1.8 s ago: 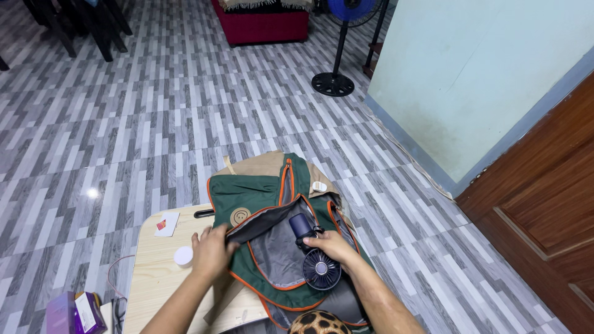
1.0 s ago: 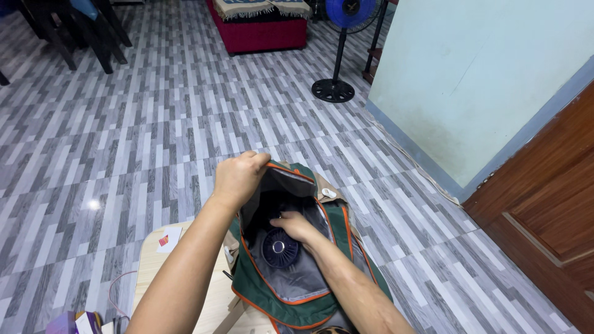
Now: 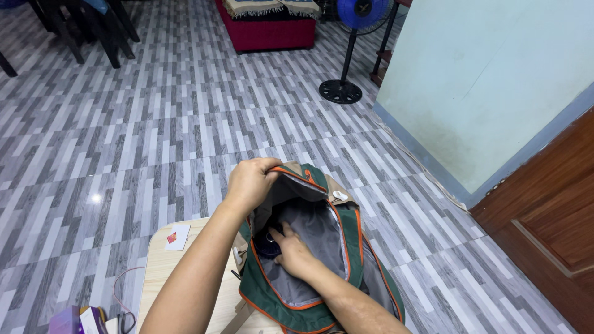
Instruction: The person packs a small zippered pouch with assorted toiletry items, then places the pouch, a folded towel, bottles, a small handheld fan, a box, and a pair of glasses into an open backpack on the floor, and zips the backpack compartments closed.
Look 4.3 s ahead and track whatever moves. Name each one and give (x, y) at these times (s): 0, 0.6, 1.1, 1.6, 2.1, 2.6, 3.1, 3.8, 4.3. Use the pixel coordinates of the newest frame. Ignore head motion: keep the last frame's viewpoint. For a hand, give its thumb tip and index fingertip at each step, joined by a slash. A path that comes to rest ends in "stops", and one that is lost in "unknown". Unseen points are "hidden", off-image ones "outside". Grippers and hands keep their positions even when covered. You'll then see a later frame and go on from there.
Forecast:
green and tan backpack with orange zippers: (309, 252) (306, 251) (295, 241) (298, 249) (295, 257) stops
small round white jar: (195, 273) (195, 273) (195, 273) (195, 273) (195, 273) (195, 273) (195, 272) (200, 268) (278, 232)
left hand: (277, 173)/(280, 164) (272, 178)/(273, 169) (254, 207)/(246, 206) (241, 207)/(240, 214) (216, 210)/(212, 218) (142, 266)/(133, 264) (117, 316)/(107, 314) (176, 263)/(170, 257) (254, 230)/(251, 218)
right hand: (278, 263)/(270, 228) (311, 225)/(328, 221) (323, 173)/(320, 186) (315, 178)/(324, 174) (321, 171)/(329, 160) (240, 207)/(240, 191) (188, 285)/(186, 256) (193, 284)/(191, 259) (272, 246)/(277, 224)

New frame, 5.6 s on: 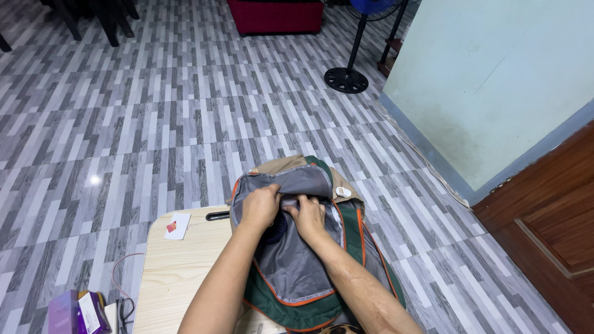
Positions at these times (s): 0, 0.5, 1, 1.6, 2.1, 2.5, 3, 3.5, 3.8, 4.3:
green and tan backpack with orange zippers: (306, 246) (305, 244) (307, 243) (302, 240) (286, 213) stops
flat white rectangular box: (110, 317) (110, 317) (110, 317) (110, 317) (110, 317) (110, 317) (110, 317) (110, 322) (110, 318) outside
left hand: (279, 194)/(278, 188) (280, 194)/(279, 188) (282, 195)/(281, 192) (257, 212)/(252, 194) (136, 250)/(132, 241) (83, 308)/(81, 299) outside/(99, 333) outside outside outside
right hand: (285, 208)/(296, 196) (290, 212)/(292, 210) (284, 204)/(288, 201) (284, 211)/(285, 207) (232, 230)/(232, 225) (180, 256)/(179, 251) (153, 266)/(152, 265) (138, 267)/(138, 265) (138, 267)/(138, 265) (143, 271)/(143, 268)

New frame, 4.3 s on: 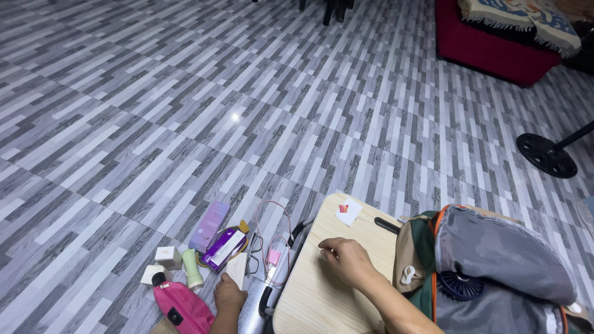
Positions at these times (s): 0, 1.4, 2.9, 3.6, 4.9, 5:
green and tan backpack with orange zippers: (490, 276) (490, 276) outside (485, 327) (491, 333) (490, 333)
flat white rectangular box: (237, 269) (388, 290) outside (514, 293) hidden hidden
left hand: (246, 292)/(225, 277) (341, 302)/(365, 308) (517, 308)/(535, 271) (533, 274)/(534, 265) (530, 291)/(531, 282) (533, 292)/(531, 282)
right hand: (324, 251)/(322, 246) outside/(349, 305) outside (541, 308)/(527, 307) (526, 293)/(522, 281) (528, 293)/(521, 282)

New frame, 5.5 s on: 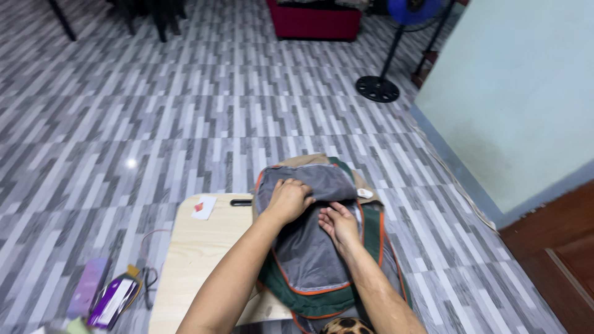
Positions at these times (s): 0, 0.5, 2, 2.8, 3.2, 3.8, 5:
green and tan backpack with orange zippers: (323, 239) (319, 214) (319, 214) (319, 214) (319, 214) (319, 214) (318, 243)
black-framed glasses: (149, 287) (149, 287) (149, 287) (139, 285) (125, 267) (202, 243) (343, 229)
left hand: (312, 201)/(310, 191) (203, 212)/(202, 206) (152, 307)/(151, 294) (139, 297)/(137, 289) (118, 274)/(113, 274) (173, 232)/(177, 244) (306, 201)/(301, 199)
right hand: (330, 209)/(329, 202) (280, 215)/(276, 216) (188, 247)/(185, 244) (187, 254)/(185, 253) (190, 253)/(187, 250) (222, 253)/(219, 243) (357, 247)/(351, 248)

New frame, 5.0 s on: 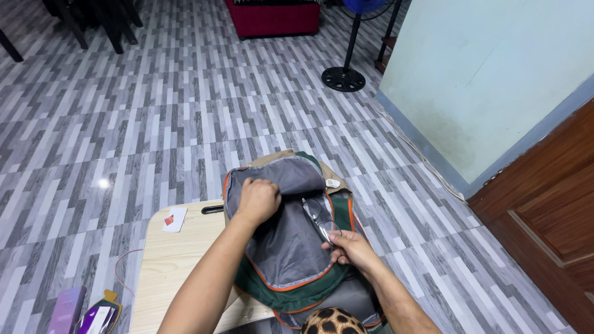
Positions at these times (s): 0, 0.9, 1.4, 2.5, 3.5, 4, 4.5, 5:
black-framed glasses: (318, 219) (368, 183) (338, 206) (335, 188) (312, 196) (308, 195) (295, 197) (307, 198)
left hand: (278, 197)/(273, 195) (262, 258)/(274, 257) (262, 266)/(279, 259) (295, 203)/(292, 201) (274, 190)/(274, 189) (248, 183)/(250, 184) (258, 190)/(257, 188) (275, 182)/(273, 184)
right hand: (332, 235)/(327, 237) (372, 207)/(364, 199) (347, 223)/(339, 217) (342, 206)/(334, 202) (328, 199)/(325, 205) (325, 199)/(324, 207) (313, 199)/(315, 207) (325, 198)/(321, 195)

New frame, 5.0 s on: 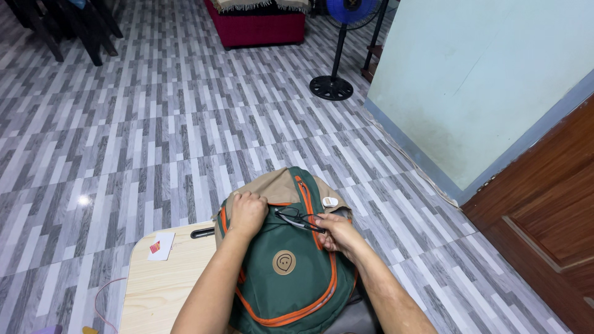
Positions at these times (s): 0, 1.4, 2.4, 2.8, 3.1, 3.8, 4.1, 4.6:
left hand: (264, 205)/(262, 207) (265, 193)/(265, 191) (244, 227)/(239, 217) (245, 227)/(243, 222) (244, 227)/(241, 223) (241, 227)/(238, 224) (242, 226)/(240, 221) (189, 233)/(189, 222)
right hand: (319, 220)/(314, 216) (282, 203)/(284, 197) (265, 205)/(269, 198) (254, 210)/(259, 208) (273, 200)/(277, 203) (309, 194)/(313, 197) (308, 191)/(318, 192) (256, 202)/(263, 190)

